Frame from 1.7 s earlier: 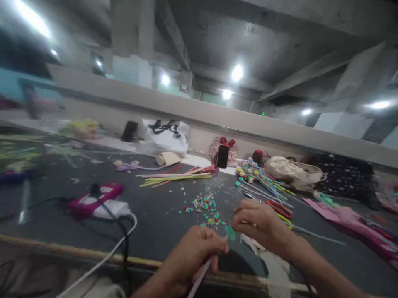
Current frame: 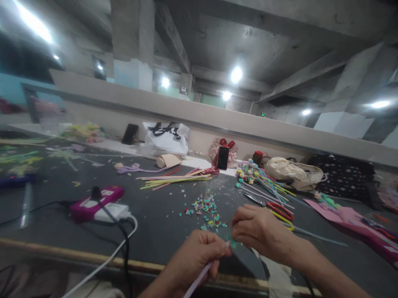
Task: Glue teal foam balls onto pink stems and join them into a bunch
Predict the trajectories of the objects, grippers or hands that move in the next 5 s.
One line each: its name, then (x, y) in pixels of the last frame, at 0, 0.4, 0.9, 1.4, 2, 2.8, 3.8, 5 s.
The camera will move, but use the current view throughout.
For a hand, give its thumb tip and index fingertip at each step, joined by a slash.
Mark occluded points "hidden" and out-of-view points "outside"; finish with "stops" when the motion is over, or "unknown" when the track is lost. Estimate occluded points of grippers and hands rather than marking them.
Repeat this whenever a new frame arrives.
pink stem with teal foam flower: (211, 262) (213, 248) (214, 241) (219, 246) (223, 250) (223, 250) (219, 248) (216, 246)
left hand: (231, 244)/(232, 260) (221, 227)/(225, 240) (221, 236)/(221, 237) (230, 245)/(223, 252) (231, 244)/(223, 257) (231, 245)/(222, 257) (225, 234)/(219, 244) (220, 234)/(218, 248)
right hand: (235, 238)/(236, 246) (258, 221)/(249, 213) (238, 233)/(230, 238) (230, 253)/(229, 215) (229, 244)/(224, 228) (232, 241)/(225, 223) (229, 242)/(224, 218) (233, 229)/(225, 220)

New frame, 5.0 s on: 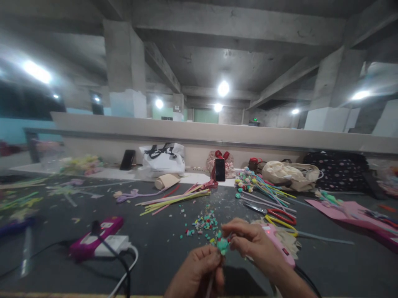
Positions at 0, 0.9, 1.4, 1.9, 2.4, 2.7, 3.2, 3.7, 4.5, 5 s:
pink stem with teal foam flower: (216, 265) (217, 268) (215, 263) (212, 263) (212, 260) (212, 259) (202, 253) (211, 245) (210, 267) (214, 285)
left hand: (220, 252)/(220, 267) (224, 256)/(224, 268) (219, 248)/(225, 260) (218, 247)/(221, 258) (216, 243)/(220, 256) (216, 243)/(220, 258) (204, 232)/(210, 230) (206, 235)/(208, 229) (209, 242)/(209, 252) (210, 243)/(213, 244)
right hand: (231, 244)/(223, 236) (227, 250)/(221, 247) (228, 244)/(219, 238) (227, 234)/(219, 224) (218, 247)/(212, 237) (219, 245)/(214, 233) (198, 246)/(202, 253) (209, 230)/(209, 236) (208, 248)/(208, 260) (210, 250)/(211, 260)

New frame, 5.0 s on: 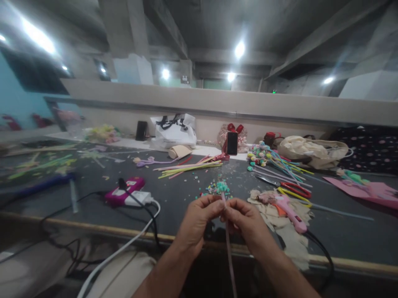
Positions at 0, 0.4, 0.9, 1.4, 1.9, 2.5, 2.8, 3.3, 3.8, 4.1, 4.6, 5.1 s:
pink stem with teal foam flower: (228, 236) (229, 241) (222, 232) (225, 231) (207, 226) (198, 220) (199, 219) (191, 216) (200, 218) (202, 218) (213, 221) (219, 218)
left hand: (224, 204)/(227, 205) (226, 206)/(229, 207) (224, 201)/(225, 202) (225, 202)/(227, 205) (213, 195)/(214, 200) (206, 191)/(208, 195) (207, 190)/(209, 195) (198, 187)/(198, 190) (209, 190)/(210, 194) (211, 190)/(212, 194) (221, 197)/(222, 202) (221, 194)/(223, 199)
right hand: (224, 210)/(225, 217) (226, 212)/(226, 219) (229, 206)/(227, 211) (222, 212)/(223, 221) (249, 210)/(250, 213) (228, 187)/(226, 187) (230, 193)/(223, 194) (221, 194)/(218, 195) (242, 196)/(237, 200) (237, 205)/(233, 206) (237, 201)/(234, 202) (226, 199)/(225, 196)

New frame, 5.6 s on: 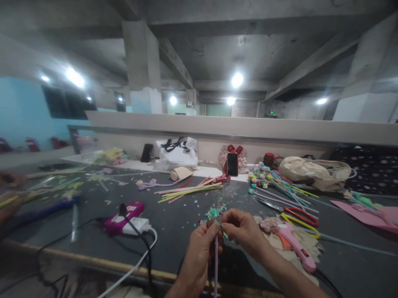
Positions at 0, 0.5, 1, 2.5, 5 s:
pink stem with teal foam flower: (216, 248) (214, 249) (214, 253) (246, 271) (213, 256)
pink hot glue gun: (291, 240) (291, 240) (291, 240) (292, 223) hidden
left hand: (219, 222)/(222, 232) (223, 227)/(221, 236) (224, 227)/(224, 236) (255, 238)/(257, 244) (216, 220)/(216, 228)
right hand: (223, 227)/(223, 229) (224, 233)/(228, 236) (225, 233)/(227, 236) (292, 229)/(293, 232) unknown

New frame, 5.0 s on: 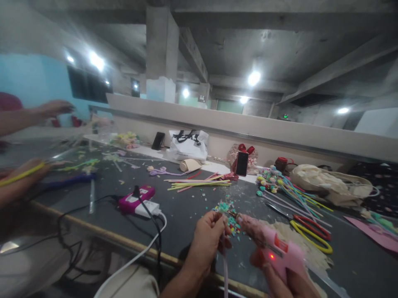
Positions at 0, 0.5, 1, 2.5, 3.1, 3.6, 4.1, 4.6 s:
pink stem with teal foam flower: (224, 250) (225, 251) (225, 252) (224, 252) (223, 252) (232, 262) (238, 270) (240, 272)
pink hot glue gun: hidden hidden hidden (267, 250) (295, 232) (287, 234) (290, 233) (290, 233)
left hand: (229, 216)/(227, 223) (228, 219)/(228, 227) (227, 222)/(228, 229) (227, 223)/(228, 230) (231, 223)/(230, 235) (242, 234)/(242, 254) (249, 242)/(250, 265) (251, 244)/(250, 260)

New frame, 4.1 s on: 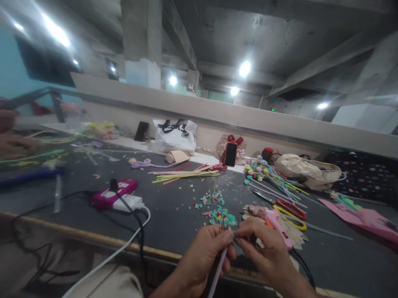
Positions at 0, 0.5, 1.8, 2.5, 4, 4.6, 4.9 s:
pink stem with teal foam flower: (222, 257) (225, 258) (221, 272) (223, 271) (223, 250) (223, 246) (220, 243)
left hand: (234, 229)/(234, 250) (236, 231)/(235, 245) (238, 249)/(235, 259) (240, 251)/(237, 261) (233, 232)/(231, 249) (231, 228)/(231, 243) (226, 227)/(227, 239)
right hand: (240, 239)/(238, 244) (237, 236)/(239, 242) (246, 238)/(247, 244) (244, 238)/(246, 246) (231, 241)/(226, 217) (231, 233)/(226, 219) (232, 235)/(225, 212)

